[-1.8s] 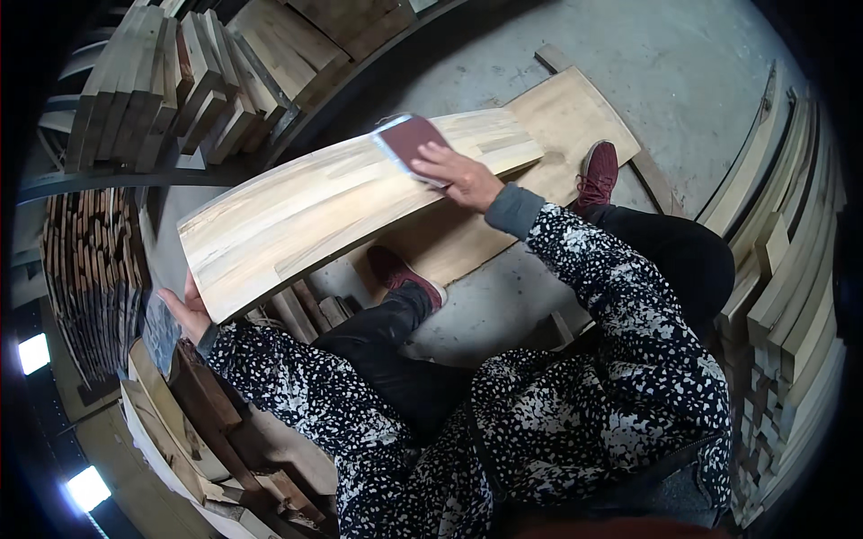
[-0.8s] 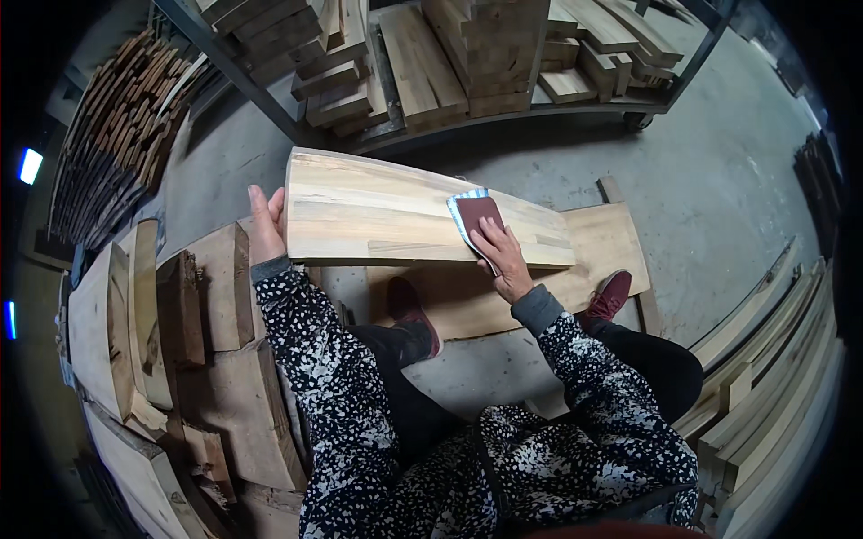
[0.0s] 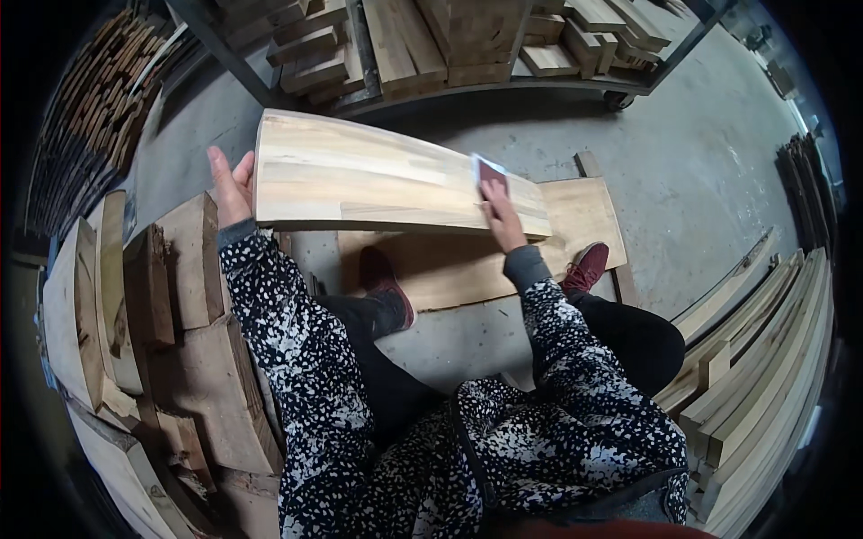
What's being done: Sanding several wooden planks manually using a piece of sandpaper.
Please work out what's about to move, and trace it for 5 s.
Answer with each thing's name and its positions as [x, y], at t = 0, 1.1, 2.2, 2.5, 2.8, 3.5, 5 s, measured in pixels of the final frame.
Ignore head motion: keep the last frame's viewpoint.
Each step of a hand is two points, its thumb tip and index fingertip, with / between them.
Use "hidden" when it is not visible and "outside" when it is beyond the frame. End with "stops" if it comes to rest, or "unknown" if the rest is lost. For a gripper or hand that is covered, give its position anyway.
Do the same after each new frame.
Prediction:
laminated wooden plank: [394, 181] [406, 185] [411, 177] [396, 183] [412, 181] [405, 185] [382, 180]
maroon sandpaper with blue-white backing: [491, 182] [539, 206] [339, 167] [403, 184] [548, 225] [553, 229] [450, 191]
left hand: [209, 150]/[254, 160] [206, 148]/[250, 152] [210, 138]/[252, 146] [217, 148]/[252, 159] [230, 132]/[255, 145] [219, 140]/[250, 148] [244, 135]/[257, 157]
right hand: [485, 207]/[486, 186] [516, 210]/[525, 197] [352, 223]/[343, 174] [411, 233]/[401, 189] [522, 244]/[538, 218] [528, 250]/[546, 221] [456, 236]/[436, 195]

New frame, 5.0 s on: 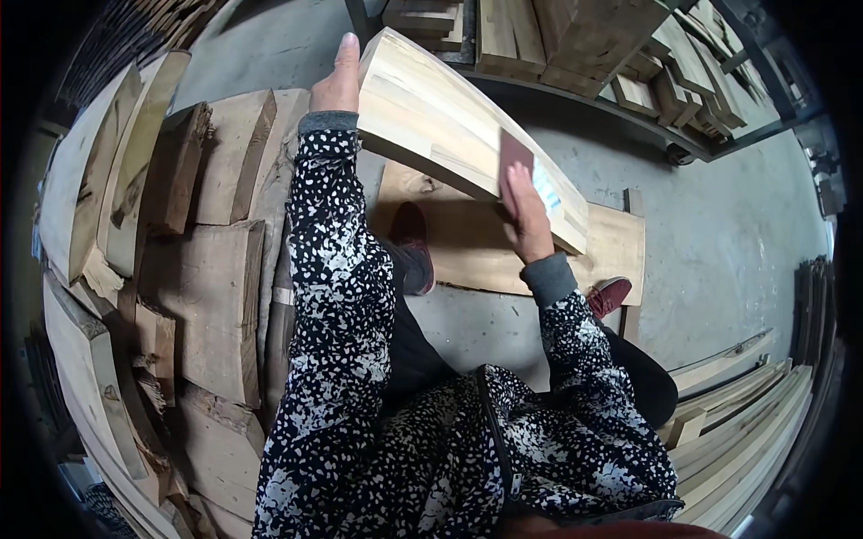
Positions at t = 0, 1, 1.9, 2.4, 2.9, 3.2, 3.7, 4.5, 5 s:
laminated wooden plank: [465, 137] [516, 150] [521, 189] [541, 191] [542, 186] [554, 191] [553, 187] [561, 193] [550, 184]
maroon sandpaper with blue-white backing: [522, 172] [592, 178] [619, 254] [583, 164] [581, 153] [620, 247] [577, 129] [618, 256] [567, 127]
left hand: [348, 39]/[341, 70] [422, 121]/[423, 44] [346, 100]/[358, 43] [351, 96]/[363, 42] [383, 123]/[394, 59] [383, 123]/[393, 57] [405, 110]/[413, 49] [401, 136]/[420, 66] [403, 104]/[407, 47]
right hand: [510, 218]/[510, 171] [606, 223]/[605, 184] [613, 267]/[619, 249] [577, 233]/[595, 170] [585, 223]/[588, 173] [614, 248]/[613, 242] [583, 194]/[588, 145] [614, 258]/[617, 253] [574, 200]/[581, 147]

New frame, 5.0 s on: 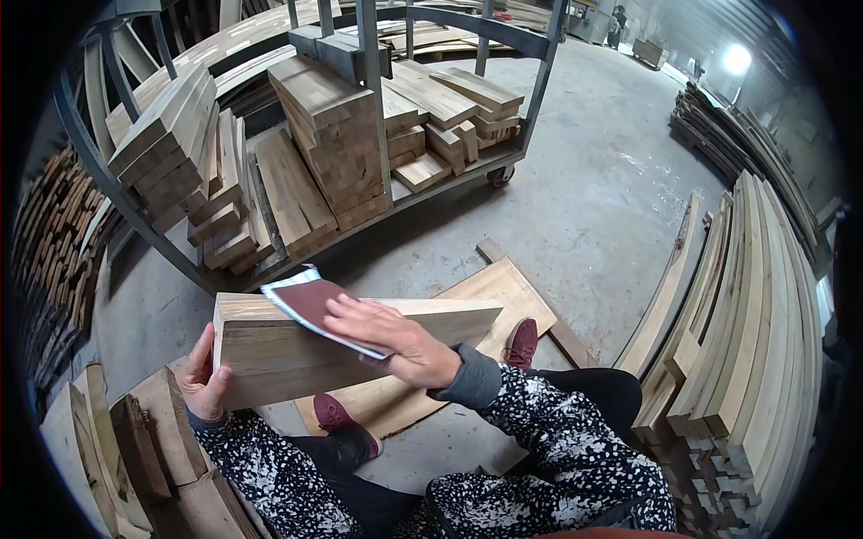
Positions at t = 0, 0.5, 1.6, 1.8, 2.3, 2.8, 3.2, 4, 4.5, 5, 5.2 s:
laminated wooden plank: [351, 348] [350, 345] [359, 340] [358, 344] [366, 371] [367, 341] [346, 326] [338, 335] [347, 340] [336, 329] [332, 332]
maroon sandpaper with blue-white backing: [321, 310] [478, 304] [452, 307] [467, 336] [447, 375] [443, 357] [436, 331] [405, 329] [328, 333] [367, 321] [374, 327]
left hand: [225, 371]/[206, 326] [233, 375]/[216, 326] [177, 348]/[199, 313] [167, 339]/[187, 314] [194, 320]/[214, 291] [227, 292]/[248, 283] [225, 291]/[246, 284] [230, 297]/[250, 294] [234, 292]/[257, 284] stops
right hand: [367, 350]/[336, 317] [483, 322]/[475, 301] [466, 341]/[460, 303] [467, 354]/[464, 321] [455, 398]/[449, 370] [452, 371]/[445, 351] [453, 349]/[438, 329] [403, 370]/[390, 330] [343, 356]/[337, 304] [383, 331]/[394, 292] [386, 364]/[388, 312]

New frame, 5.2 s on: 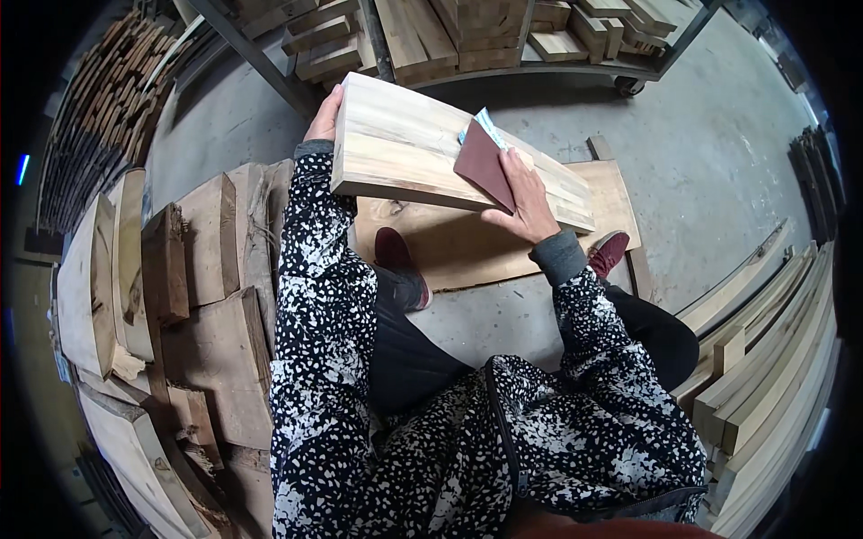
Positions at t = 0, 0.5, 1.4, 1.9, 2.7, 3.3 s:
laminated wooden plank: [442, 151] [448, 155] [453, 160] [450, 161] [458, 164] [456, 171]
maroon sandpaper with blue-white backing: [487, 163] [512, 172] [565, 181] [474, 176] [525, 144] [487, 179]
left hand: [341, 80]/[364, 79] [341, 80]/[364, 80] [337, 79]/[360, 80] [333, 84]/[357, 85] [324, 95]/[349, 96] [312, 97]/[335, 96]
right hand: [486, 207]/[507, 153] [520, 212]/[525, 163] [567, 192]/[567, 169] [497, 219]/[465, 181] [525, 176]/[507, 142] [515, 218]/[480, 185]

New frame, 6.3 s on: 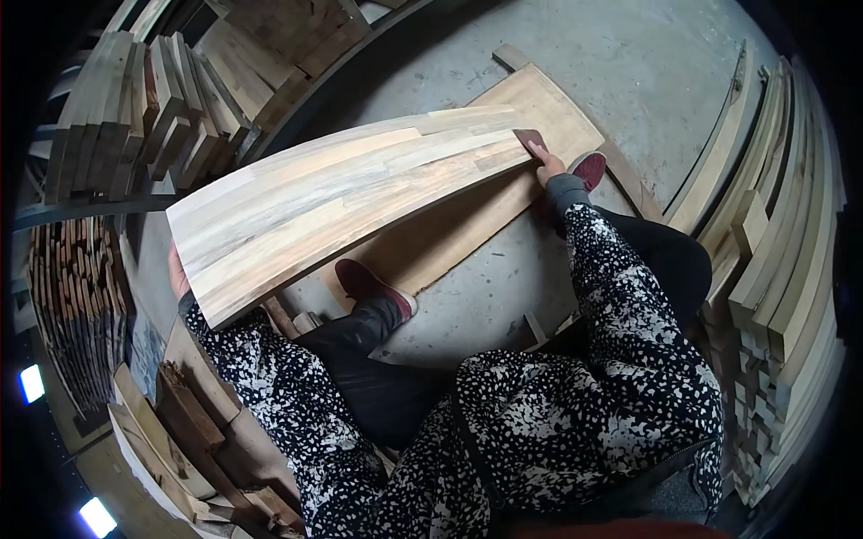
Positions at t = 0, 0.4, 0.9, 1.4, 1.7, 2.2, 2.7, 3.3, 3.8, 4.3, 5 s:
laminated wooden plank: [357, 193] [357, 192] [347, 186] [340, 182] [345, 180] [333, 240] [337, 232] [328, 244] [346, 220] [382, 197] [381, 190]
maroon sandpaper with blue-white backing: [531, 144] [419, 173] [424, 150] [474, 141] [375, 205] [515, 204] [509, 182] [282, 197] [518, 104] [513, 104] [547, 96]
left hand: [174, 246]/[189, 224] [171, 237]/[187, 215] [175, 224]/[189, 207] [181, 211]/[197, 195] [179, 207]/[202, 190] [229, 285]/[211, 244] [266, 292]/[224, 249] [268, 282]/[225, 239] [254, 282]/[221, 250] [231, 287]/[203, 257] [223, 295]/[193, 259]
right hand: [538, 167]/[523, 139] [465, 204]/[413, 183] [460, 180]/[418, 152] [508, 169]/[472, 144] [444, 232]/[384, 211] [522, 197]/[516, 186] [526, 175]/[517, 165] [369, 215]/[292, 208] [547, 136]/[519, 106] [540, 136]/[516, 108] [578, 127]/[553, 101]

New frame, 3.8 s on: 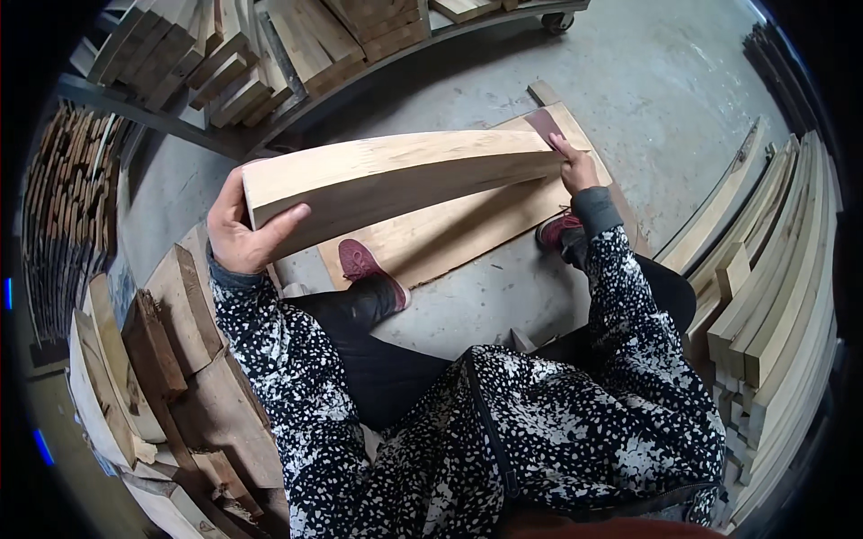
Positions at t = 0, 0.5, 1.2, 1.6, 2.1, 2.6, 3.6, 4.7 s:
laminated wooden plank: [405, 172] [424, 173] [421, 169] [414, 174] [426, 166] [412, 164] [381, 181] [416, 175]
maroon sandpaper with blue-white backing: [546, 129] [541, 130] [568, 131] [532, 128] [582, 140] [311, 157] [480, 124] [497, 125]
left hand: [298, 207]/[276, 166] [266, 210]/[244, 177] [257, 215]/[231, 176] [253, 218]/[227, 181] [274, 209]/[247, 173] [302, 190]/[274, 153] [306, 199]/[284, 163] [260, 206]/[236, 174]
right hand: [565, 162]/[547, 131] [559, 162]/[544, 133] [590, 162]/[573, 136] [554, 158]/[535, 132] [584, 167]/[576, 143] [391, 207]/[335, 174] [510, 162]/[485, 126] [507, 160]/[495, 126]

